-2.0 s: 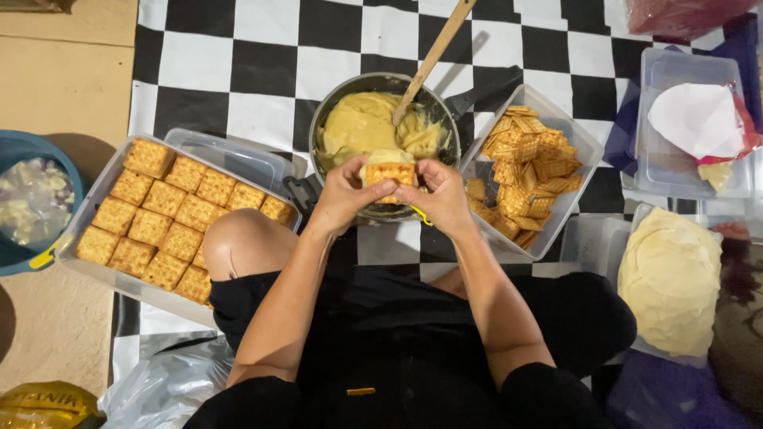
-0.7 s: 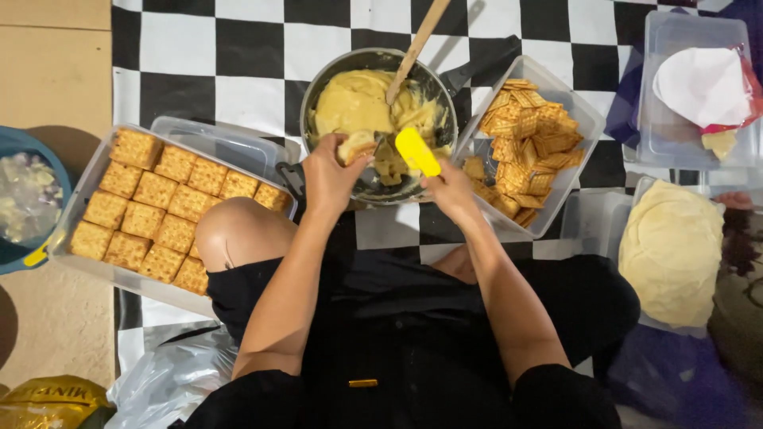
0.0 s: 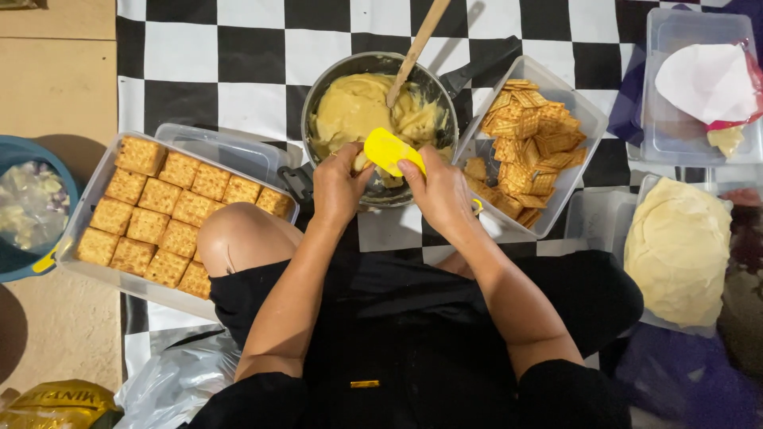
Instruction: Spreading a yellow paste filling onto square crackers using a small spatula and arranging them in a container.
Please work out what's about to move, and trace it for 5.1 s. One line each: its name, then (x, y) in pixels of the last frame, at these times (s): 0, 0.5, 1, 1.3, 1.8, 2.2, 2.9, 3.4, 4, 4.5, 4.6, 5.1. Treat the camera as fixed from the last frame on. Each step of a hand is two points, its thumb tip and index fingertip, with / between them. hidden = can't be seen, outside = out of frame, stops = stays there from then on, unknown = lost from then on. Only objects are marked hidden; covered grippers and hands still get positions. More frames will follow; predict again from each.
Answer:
small yellow spatula: (408, 161) (422, 157) (420, 155) (416, 153) (417, 156) (438, 173) (414, 160) (437, 156) (449, 155) (406, 162) (412, 160) (439, 166)
right hand: (401, 163)/(417, 170) (413, 157)/(428, 165) (408, 157)/(423, 164) (406, 156)/(422, 161) (409, 157)/(424, 163) (436, 172)/(450, 180) (406, 160)/(427, 165) (432, 158)/(447, 166) (443, 156)/(461, 165) (404, 161)/(421, 171) (408, 160)/(424, 168) (441, 169)/(452, 176)

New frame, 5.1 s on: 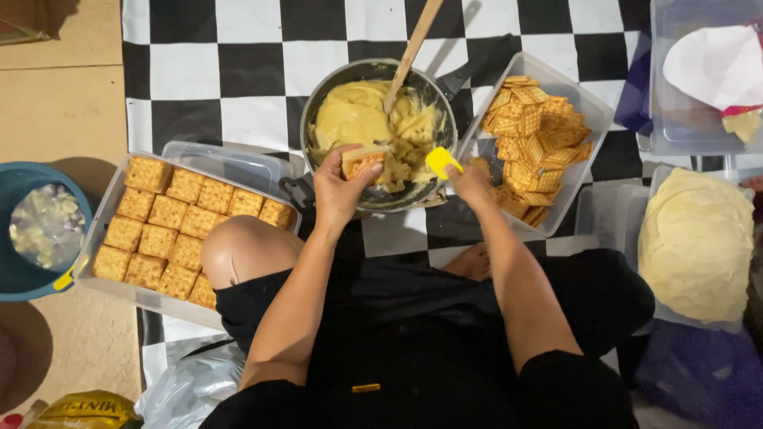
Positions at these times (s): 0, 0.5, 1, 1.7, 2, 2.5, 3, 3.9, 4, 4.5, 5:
small yellow spatula: (447, 167) (428, 163) (429, 160) (461, 177) (426, 163) (414, 170) (442, 170) (413, 175) (415, 174) (444, 173) (457, 168)
left hand: (383, 169)/(365, 152) (384, 171)/(373, 153) (389, 177)/(378, 157) (391, 183)/(362, 157) (383, 176)/(372, 162) (384, 177)/(373, 163) (386, 175)/(372, 160) (380, 176)/(372, 159) (382, 176)/(373, 159) (386, 173)/(369, 158) (380, 179)/(367, 159)
right hand: (449, 169)/(461, 176) (422, 162)/(441, 167) (422, 162)/(441, 171) (464, 178)/(479, 180) (419, 164)/(436, 171) (410, 169)/(426, 177) (441, 168)/(452, 179) (409, 174)/(425, 181) (410, 172)/(426, 179) (446, 171)/(456, 183) (457, 169)/(475, 173)

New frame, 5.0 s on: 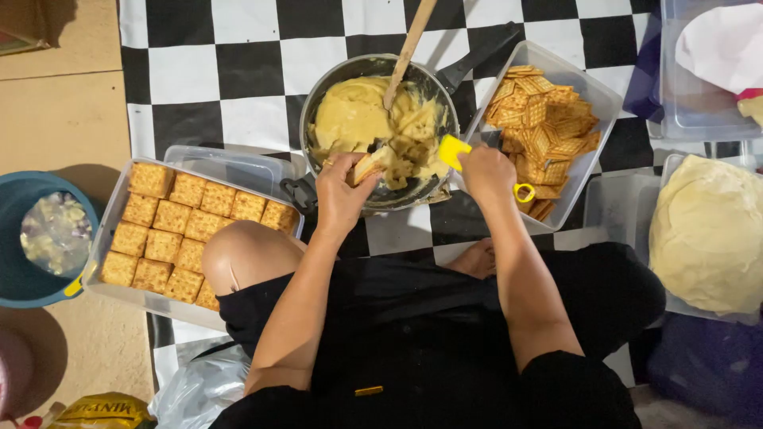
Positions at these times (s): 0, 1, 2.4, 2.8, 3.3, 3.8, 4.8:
filled square cracker sandwich: (372, 163) (374, 168) (356, 161) (327, 151) (344, 158) (350, 166) (353, 166)
small yellow spatula: (460, 156) (434, 154) (440, 157) (456, 167) (424, 149) (389, 163) (400, 163)
left hand: (377, 173)/(363, 153) (385, 176)/(371, 155) (360, 167)/(348, 150) (307, 145)/(320, 139) (357, 166)/(336, 152) (354, 165)/(346, 155) (365, 163)/(353, 151)
right hand: (460, 158)/(479, 161) (432, 152)/(447, 162) (441, 158)/(457, 165) (456, 165)/(473, 167) (422, 152)/(439, 157) (389, 171)/(406, 171) (394, 167)/(416, 166)

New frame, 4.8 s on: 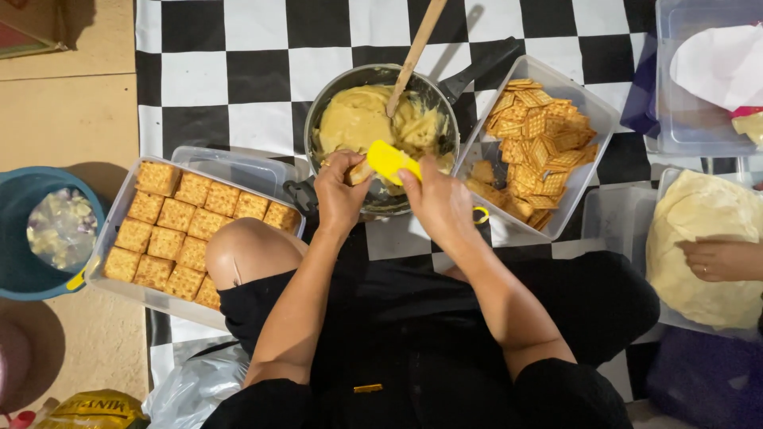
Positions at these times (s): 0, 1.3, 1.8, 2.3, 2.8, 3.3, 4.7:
filled square cracker sandwich: (360, 172) (371, 167) (363, 179) (366, 173) (361, 175) (375, 171) (204, 202)
small yellow spatula: (405, 170) (447, 163) (400, 179) (436, 160) (410, 175) (429, 163) (445, 175)
left hand: (372, 169)/(360, 157) (377, 177)/(368, 161) (377, 180)/(368, 163) (381, 179)/(360, 163) (377, 178)/(367, 163) (383, 178)/(372, 162) (194, 205)/(190, 214)
right hand: (400, 173)/(421, 174) (443, 167)/(460, 171) (397, 178)/(418, 183) (433, 160)/(451, 169) (406, 175)/(423, 184) (426, 164)/(443, 173) (436, 174)/(462, 174)

